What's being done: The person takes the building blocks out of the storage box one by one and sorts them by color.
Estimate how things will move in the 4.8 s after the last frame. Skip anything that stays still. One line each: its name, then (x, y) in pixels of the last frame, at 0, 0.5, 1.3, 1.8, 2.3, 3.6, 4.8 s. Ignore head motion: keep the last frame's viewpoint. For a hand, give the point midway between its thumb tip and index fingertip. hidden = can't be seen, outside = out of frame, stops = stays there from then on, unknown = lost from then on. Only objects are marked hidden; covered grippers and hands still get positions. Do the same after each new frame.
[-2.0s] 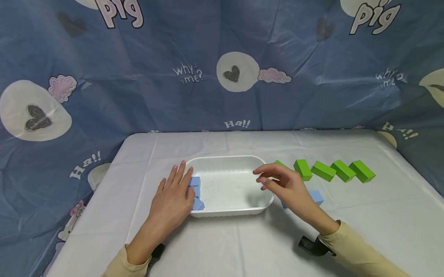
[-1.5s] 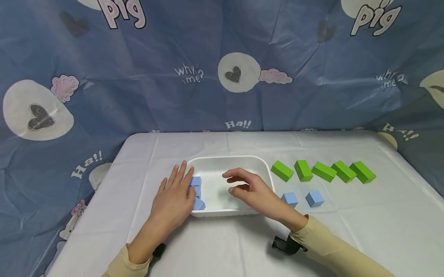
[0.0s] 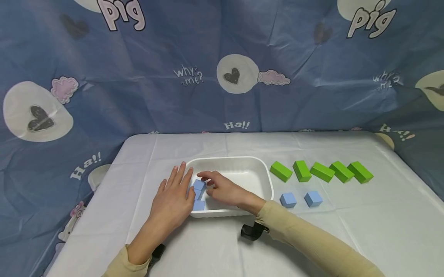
light blue cube block: (198, 185) (204, 193) (203, 190) (209, 180) (220, 182) (275, 174) (328, 182)
right hand: (198, 183) (200, 195) (197, 191) (202, 182) (214, 184) (271, 176) (325, 182)

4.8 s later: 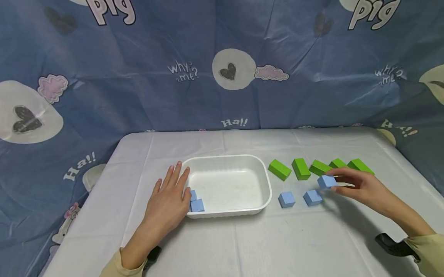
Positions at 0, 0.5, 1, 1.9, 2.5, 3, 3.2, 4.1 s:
light blue cube block: (327, 182) (333, 192) stops
right hand: (324, 182) (329, 190) (333, 189) (311, 173) (269, 176) (233, 184) (221, 189) (196, 205)

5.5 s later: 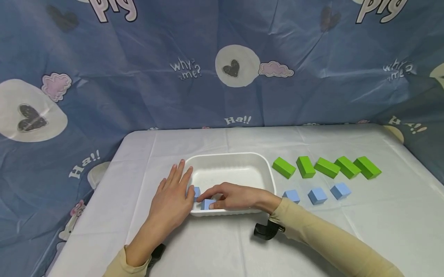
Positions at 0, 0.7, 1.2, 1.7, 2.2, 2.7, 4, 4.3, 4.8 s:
light blue cube block: (207, 205) (209, 204) (206, 193) (205, 189) (206, 184) (228, 177) (317, 161) (335, 161) (354, 168)
right hand: (198, 205) (200, 203) (200, 193) (202, 190) (203, 184) (226, 178) (316, 160) (333, 160) (351, 168)

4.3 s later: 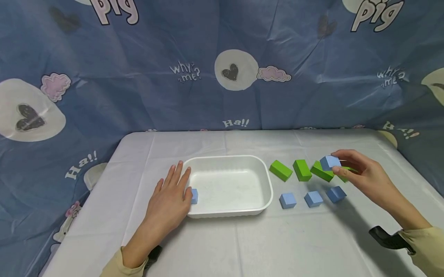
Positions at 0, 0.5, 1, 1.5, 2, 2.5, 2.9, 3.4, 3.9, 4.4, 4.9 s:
light blue cube block: (330, 163) (349, 171) (357, 188) (358, 192) stops
right hand: (329, 163) (346, 171) (353, 185) (355, 189) (355, 189) (363, 184) (345, 174) (320, 166) (290, 161) (256, 167) (223, 183)

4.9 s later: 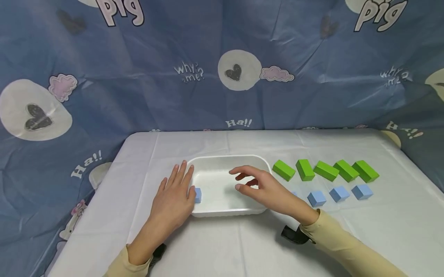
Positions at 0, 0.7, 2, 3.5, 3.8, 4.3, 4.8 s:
light blue cube block: (198, 195) (198, 195) (203, 204) (207, 175) (221, 174) (245, 171) (267, 168)
right hand: (227, 181) (198, 194) (201, 205) (204, 175) (218, 174) (242, 172) (265, 169)

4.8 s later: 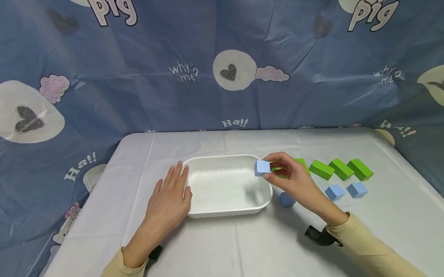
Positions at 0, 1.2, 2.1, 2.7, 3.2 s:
light blue cube block: (262, 168) (321, 162) (364, 169) (380, 182) (377, 187)
right hand: (260, 169) (319, 162) (361, 168) (376, 179) (374, 186)

